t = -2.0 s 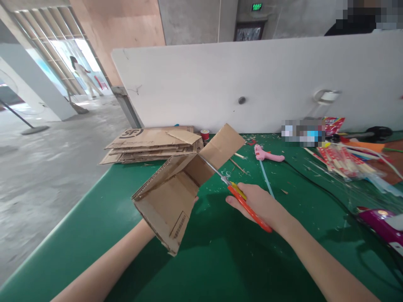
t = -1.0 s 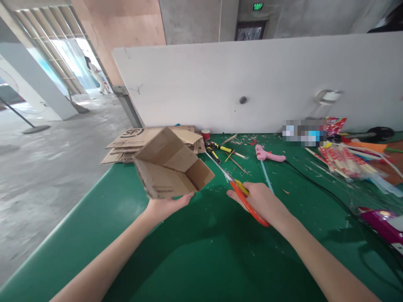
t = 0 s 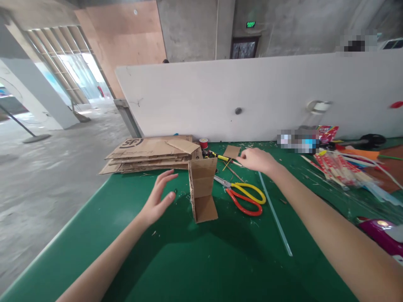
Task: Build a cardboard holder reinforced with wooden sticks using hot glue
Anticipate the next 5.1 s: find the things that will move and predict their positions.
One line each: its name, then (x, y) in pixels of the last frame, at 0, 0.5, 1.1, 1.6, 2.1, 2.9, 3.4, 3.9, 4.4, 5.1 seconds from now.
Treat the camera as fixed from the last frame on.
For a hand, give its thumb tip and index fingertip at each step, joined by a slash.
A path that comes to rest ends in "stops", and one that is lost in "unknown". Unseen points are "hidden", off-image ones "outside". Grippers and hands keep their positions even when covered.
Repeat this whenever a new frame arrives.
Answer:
folded cardboard holder: (203, 190) (203, 190) (203, 190) (203, 190) (203, 190) (203, 190) (202, 183) (195, 175) (195, 161) (201, 162)
small cardboard piece: (232, 152) (231, 151) (240, 135) (197, 148) (181, 140) (181, 145) stops
wooden chopsticks in red-printed wrapper: hidden hidden hidden hidden hidden hidden hidden (325, 164) (237, 166) (236, 179)
left hand: (175, 194)/(177, 178) (176, 189)/(173, 198) (185, 213)/(180, 178) (184, 160)/(177, 152) (173, 136)/(169, 134) (201, 211)/(189, 155) (200, 201)/(186, 153) (192, 192)/(179, 151) (193, 179)/(177, 136) (201, 174)/(185, 141)
right hand: (235, 163)/(241, 167) (228, 155)/(236, 154) (237, 142)/(239, 140) (207, 146)/(202, 142) (242, 155)/(235, 155) (256, 203)/(253, 188) (294, 163)/(293, 166) (305, 154)/(297, 156) (230, 181)/(232, 178) (232, 191)/(227, 185)

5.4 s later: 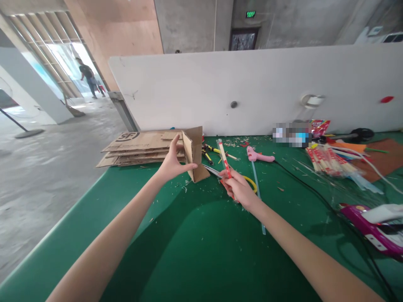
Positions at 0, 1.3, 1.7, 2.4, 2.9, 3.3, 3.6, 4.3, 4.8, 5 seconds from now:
folded cardboard holder: (195, 154) (181, 156) (190, 177) (181, 174) (181, 174) (181, 174) (181, 174) (182, 175) (171, 151) (181, 160)
wooden chopsticks in red-printed wrapper: (227, 168) (224, 171) (233, 168) (229, 168) (219, 181) (223, 179) (242, 165) (230, 205) (227, 211) (227, 211)
left hand: (196, 166)/(180, 134) (180, 171)/(181, 133) (188, 188)/(199, 155) (187, 186)/(191, 157) (217, 186)/(221, 184) (216, 187)/(218, 180) (161, 165)/(151, 149) (171, 172)/(179, 160) (168, 167)/(171, 158) (182, 177)/(180, 168)
right hand: (225, 180)/(219, 176) (225, 179)/(224, 181) (228, 176)/(227, 174) (229, 171)/(225, 175) (214, 190)/(210, 193) (220, 185)/(217, 187) (236, 169)/(231, 168) (222, 196)/(221, 196) (239, 188)/(239, 187) (237, 190)/(239, 187)

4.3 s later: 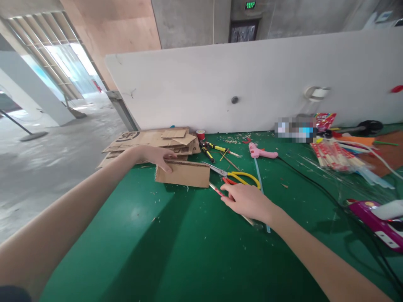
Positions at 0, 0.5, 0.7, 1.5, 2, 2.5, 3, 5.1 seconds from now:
folded cardboard holder: (183, 174) (171, 149) (181, 159) (185, 164) (184, 167) (185, 168) (183, 167) (171, 158)
red and yellow scissors: (234, 178) (231, 179) (231, 178) (224, 185) (224, 186) (224, 188) (227, 188) (228, 184)
left hand: (172, 171)/(179, 158) (168, 166)/(171, 157) (182, 176)/(181, 167) (196, 176)/(193, 172) (197, 178)/(193, 173) (197, 180)/(194, 175) (196, 180)/(194, 175) (188, 176)/(181, 168)
right hand: (225, 195)/(223, 194) (241, 186)/(241, 184) (239, 187)/(242, 185) (217, 193)/(230, 193) (218, 194)/(231, 195) (218, 197)/(232, 196) (219, 193)/(233, 195) (223, 192)/(225, 194)

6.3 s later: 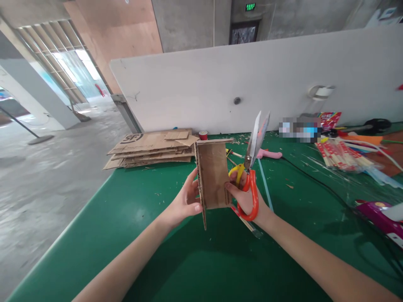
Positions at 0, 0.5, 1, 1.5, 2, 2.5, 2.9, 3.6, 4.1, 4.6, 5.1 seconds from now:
folded cardboard holder: (212, 176) (178, 162) (170, 160) (171, 162) (173, 163) (172, 163) (173, 163) (173, 163) (171, 162) (176, 166) (175, 164)
red and yellow scissors: (248, 170) (239, 177) (243, 178) (241, 180) (240, 180) (240, 179) (240, 180) (240, 180) (240, 181) (239, 182) (238, 184)
left hand: (204, 206)/(205, 168) (189, 184)/(185, 168) (184, 181)/(179, 167) (185, 183)/(182, 167) (186, 185)/(185, 170) (186, 185)/(185, 170) (187, 186)/(187, 170) (183, 185)/(183, 166) (182, 183)/(183, 166) (191, 189)/(190, 173) (187, 187)/(188, 170)
right hand: (225, 182)/(231, 178) (230, 187)/(236, 186) (240, 190)/(248, 187) (236, 191)/(245, 189) (236, 190)/(245, 189) (235, 190)/(245, 189) (235, 190)/(245, 189) (234, 189)/(251, 189) (232, 191)/(249, 191) (233, 193)/(246, 191) (231, 192)/(246, 193)

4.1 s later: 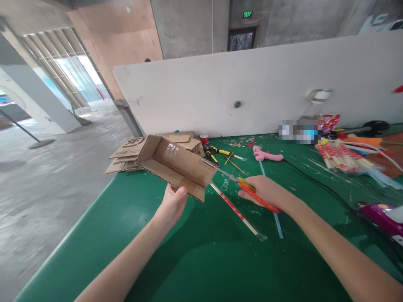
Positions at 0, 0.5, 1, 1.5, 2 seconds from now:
folded cardboard holder: (176, 166) (180, 170) (179, 168) (183, 170) (182, 170)
left hand: (187, 187)/(187, 170) (196, 193)/(194, 176) (192, 190)/(192, 174) (198, 196)/(196, 175) (198, 197)/(195, 175)

